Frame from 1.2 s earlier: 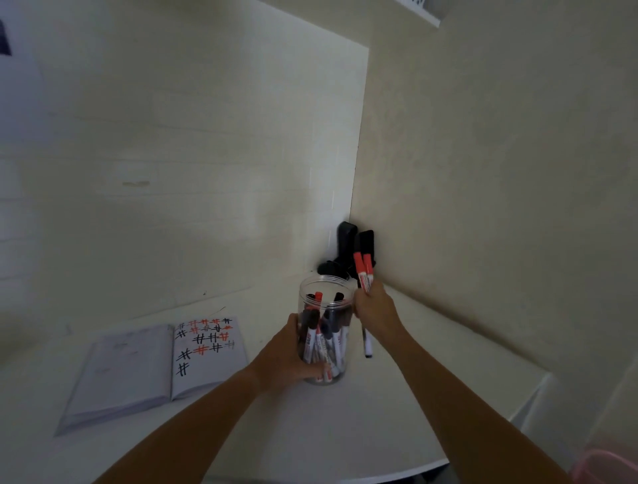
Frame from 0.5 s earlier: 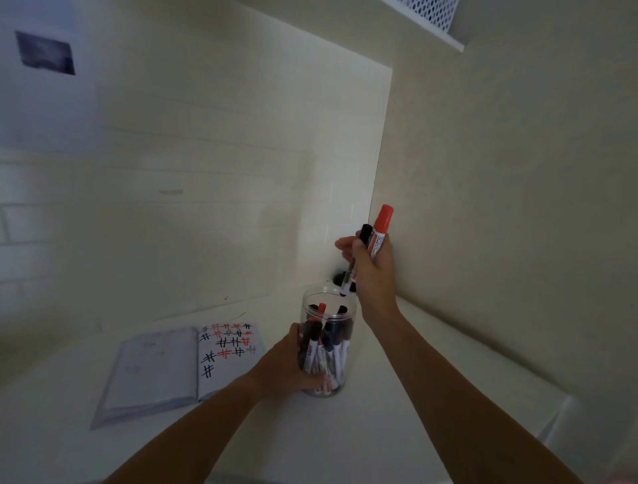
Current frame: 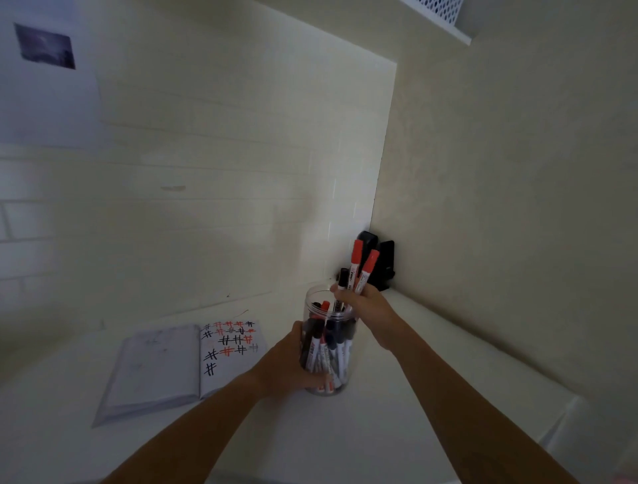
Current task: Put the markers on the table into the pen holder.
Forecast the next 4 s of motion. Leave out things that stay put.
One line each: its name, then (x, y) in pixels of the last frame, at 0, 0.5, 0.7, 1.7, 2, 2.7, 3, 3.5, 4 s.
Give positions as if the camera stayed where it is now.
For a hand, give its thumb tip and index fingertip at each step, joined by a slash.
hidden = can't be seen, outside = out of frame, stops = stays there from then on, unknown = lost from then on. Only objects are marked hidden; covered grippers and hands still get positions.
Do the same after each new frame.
bunch of red and black capped markers: (353, 285) (341, 298) (342, 296) (338, 325) (337, 328) (334, 326) (335, 327) (333, 330) hidden
right hand: (334, 289)/(331, 287) (329, 278)/(326, 292) (334, 274)/(327, 290) (346, 264)/(333, 280) (326, 280)/(318, 283) (333, 269)/(328, 271) (340, 295)/(340, 287) (331, 294)/(330, 291) (331, 317)/(349, 284)

